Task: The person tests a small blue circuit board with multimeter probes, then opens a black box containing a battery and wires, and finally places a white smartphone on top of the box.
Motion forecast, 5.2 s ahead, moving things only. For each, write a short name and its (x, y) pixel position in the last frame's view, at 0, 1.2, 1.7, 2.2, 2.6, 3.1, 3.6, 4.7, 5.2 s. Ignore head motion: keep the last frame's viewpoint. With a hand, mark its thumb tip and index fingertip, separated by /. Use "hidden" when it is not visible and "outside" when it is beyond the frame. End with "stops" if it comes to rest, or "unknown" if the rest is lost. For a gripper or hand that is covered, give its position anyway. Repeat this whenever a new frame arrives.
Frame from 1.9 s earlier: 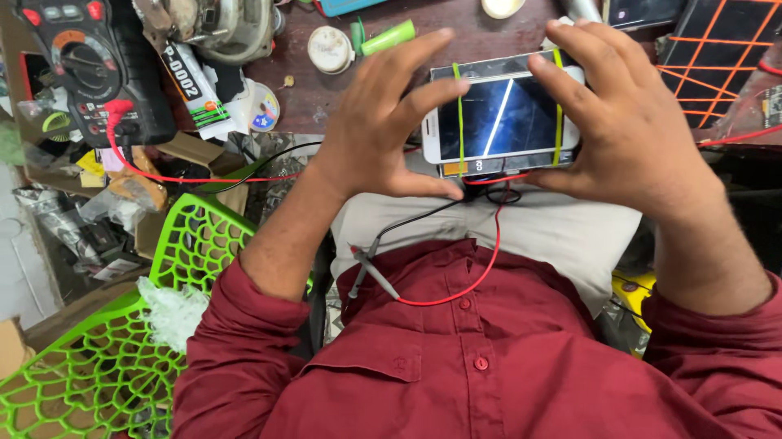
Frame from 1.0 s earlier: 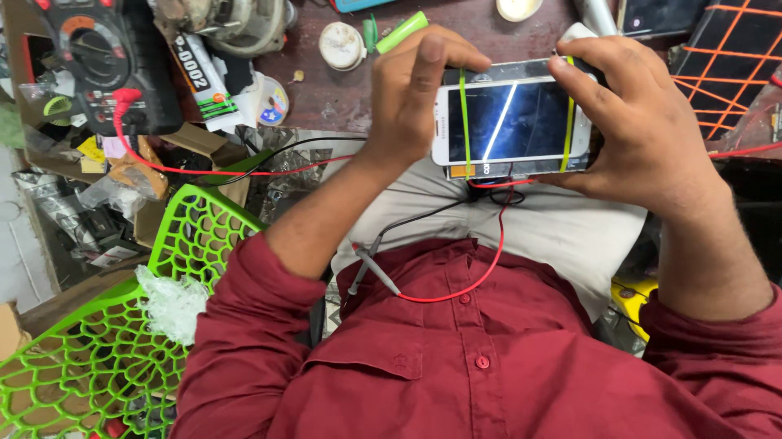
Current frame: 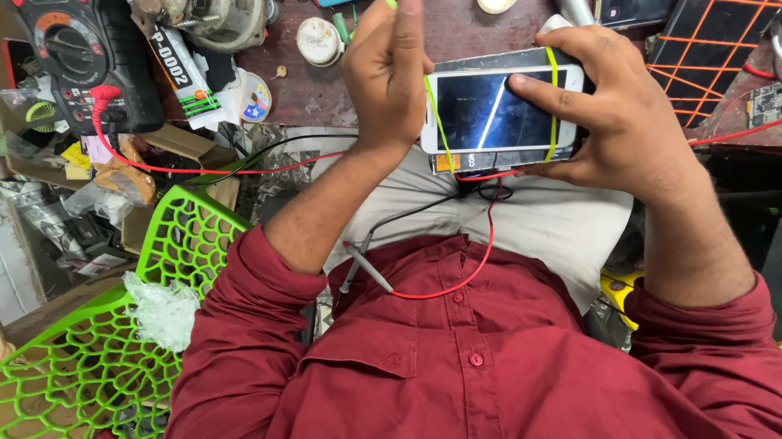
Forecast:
white smartphone: (499, 111) (501, 109) (500, 109) (501, 107) (502, 108) (503, 105) (498, 96) (494, 106) (485, 102)
black earbuds box with hinged lid: (503, 115) (503, 113) (504, 110) (501, 109) (502, 109) (504, 107) (498, 102) (494, 111) (487, 104)
green rubber band: (437, 122) (441, 126) (441, 116) (442, 116) (443, 116) (428, 130) (415, 117) (359, 13) (359, 13)
green rubber band: (555, 107) (558, 108) (559, 106) (559, 104) (561, 104) (560, 104) (556, 100) (527, 107) (509, 105)
left hand: (410, 10)/(420, 68) (420, 30)/(404, 70) (417, 82)/(429, 53) (424, 75)/(422, 56) (416, 76)/(411, 69) (401, 105)/(393, 100) (395, 112)/(405, 94) (496, 178)/(510, 30) (489, 152)/(487, 40)
right hand: (530, 165)/(516, 81) (528, 168)/(518, 85) (529, 166)/(518, 84) (528, 169)/(518, 87) (532, 166)/(519, 88) (529, 165)/(521, 82) (518, 160)/(526, 76) (520, 188)/(564, 34) (570, 114)/(574, 34)

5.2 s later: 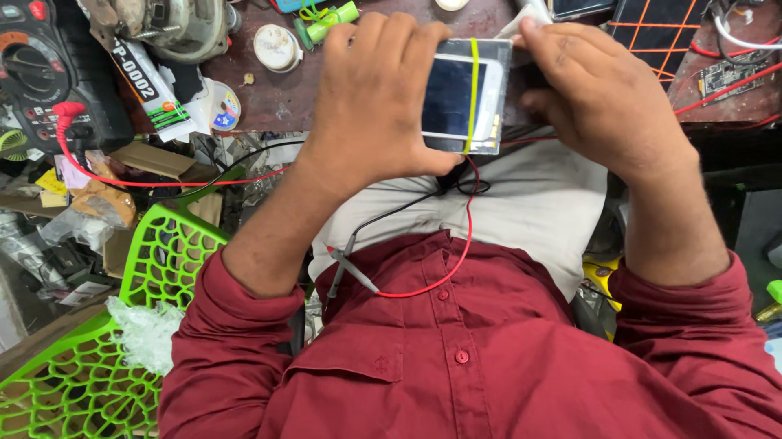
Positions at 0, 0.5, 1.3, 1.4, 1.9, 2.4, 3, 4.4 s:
white smartphone: (450, 95) (446, 101) (438, 106) (439, 107) (439, 102) (440, 95) (446, 86) (458, 140)
black earbuds box with hinged lid: (452, 98) (451, 101) (443, 107) (443, 109) (446, 102) (446, 89) (448, 80) (432, 76)
green rubber band: (473, 96) (473, 101) (479, 110) (479, 111) (482, 104) (484, 117) (488, 129) hidden
left hand: (459, 145)/(444, 34) (457, 150)/(444, 38) (445, 160)/(438, 44) (447, 161)/(440, 45) (454, 154)/(441, 39) (451, 142)/(433, 34) (455, 134)/(424, 25) (408, 152)/(416, 131)

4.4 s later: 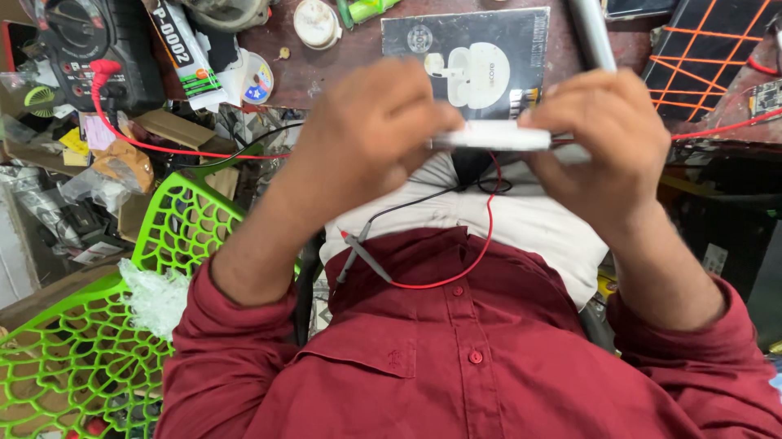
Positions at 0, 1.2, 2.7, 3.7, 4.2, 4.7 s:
white smartphone: (489, 135) (423, 171) (429, 169) (440, 208) hidden hidden
black earbuds box with hinged lid: (470, 67) (463, 73) (478, 73) (473, 114) (475, 137) (483, 137)
left hand: (436, 143)/(448, 122) (401, 179)/(393, 166) (404, 169)/(397, 158) (407, 198)/(416, 168) (399, 217)/(379, 207) (379, 198)/(385, 209)
right hand: (517, 134)/(532, 121) (562, 17)/(537, 0) (554, 27)/outside (582, 169)/(717, 133) (642, 173)/(624, 151) (514, 96)/(508, 54)

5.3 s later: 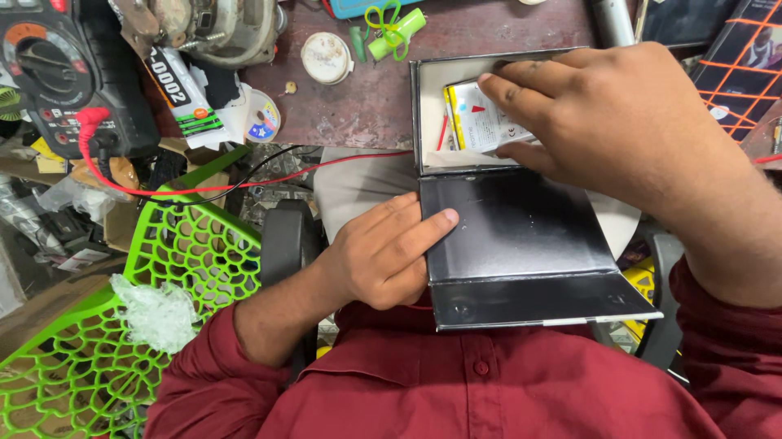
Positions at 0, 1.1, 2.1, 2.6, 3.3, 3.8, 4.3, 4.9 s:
black earbuds box with hinged lid: (507, 185) (505, 188) (502, 184) (463, 180) (479, 182) (502, 179) (504, 185) (508, 187)
left hand: (425, 247)/(403, 256) (433, 256)/(409, 253) (439, 244)/(417, 225) (413, 207)/(405, 190) (432, 217)/(425, 202) (441, 220)/(428, 205) (434, 224)/(413, 214) (441, 225)/(422, 210)
right hand: (512, 154)/(491, 79) (498, 188)/(484, 143) unknown

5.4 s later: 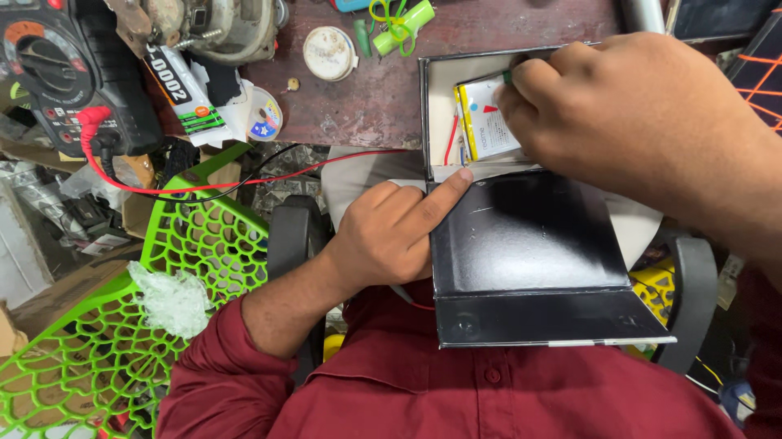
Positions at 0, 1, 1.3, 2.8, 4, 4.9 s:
black earbuds box with hinged lid: (519, 193) (492, 195) (487, 187) (508, 185) (520, 191) (513, 189)
left hand: (449, 230)/(428, 215) (422, 226)/(413, 215) (434, 225)/(418, 213) (426, 228)/(407, 225) (439, 234)/(411, 227) (433, 228)/(412, 220)
right hand: (562, 115)/(530, 81) (529, 147)/(511, 115) (533, 151)/(522, 128) (634, 141)/(644, 142) (525, 157)/(473, 71) (534, 113)/(519, 100)

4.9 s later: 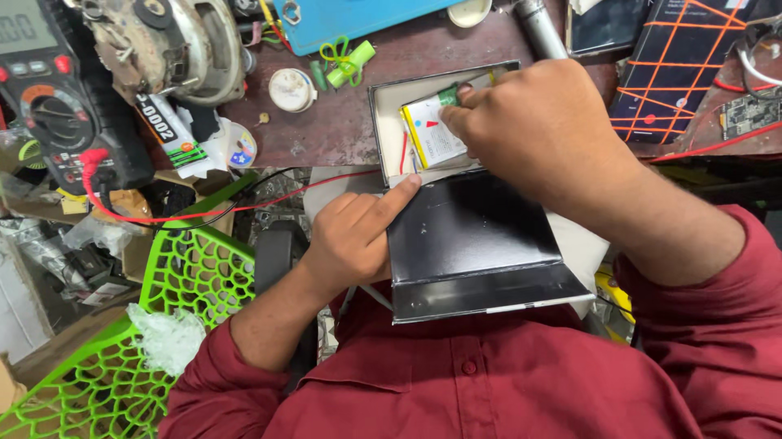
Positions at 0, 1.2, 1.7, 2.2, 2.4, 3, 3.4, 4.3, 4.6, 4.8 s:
left hand: (399, 231)/(378, 225) (410, 228)/(383, 226) (408, 228)/(391, 215) (409, 230)/(389, 218) (411, 229)/(387, 217) (410, 225)/(398, 208) (412, 227)/(400, 210) (409, 227)/(393, 212) (410, 226)/(400, 208) (412, 227)/(398, 208)
right hand: (470, 122)/(458, 112) (474, 132)/(486, 108) (472, 140)/(467, 106) (451, 128)/(442, 110) (460, 147)/(448, 116) (469, 145)/(456, 94) (473, 152)/(458, 89) (465, 126)/(451, 88) (467, 137)/(459, 100) (469, 116)/(464, 111)

